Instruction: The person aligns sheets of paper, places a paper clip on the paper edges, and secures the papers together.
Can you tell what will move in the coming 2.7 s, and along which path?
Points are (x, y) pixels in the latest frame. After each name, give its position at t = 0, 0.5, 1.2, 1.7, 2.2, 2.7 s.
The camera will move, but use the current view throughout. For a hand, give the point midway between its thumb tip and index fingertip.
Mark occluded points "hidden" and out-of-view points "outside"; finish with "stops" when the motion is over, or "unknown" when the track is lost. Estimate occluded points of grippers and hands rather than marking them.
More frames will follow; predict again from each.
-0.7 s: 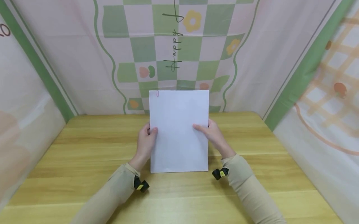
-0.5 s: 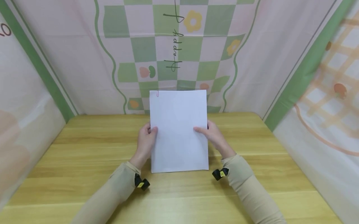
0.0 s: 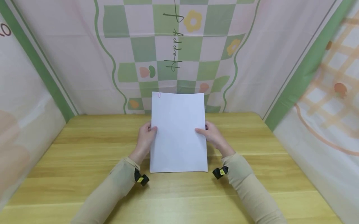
stack of white paper with a paper clip: (178, 132) (178, 134) (178, 136) (178, 139) (178, 141) (179, 142)
left hand: (163, 124) (162, 125) (164, 128) (164, 132) stops
right hand: (205, 126) (203, 127) (202, 129) (202, 132) stops

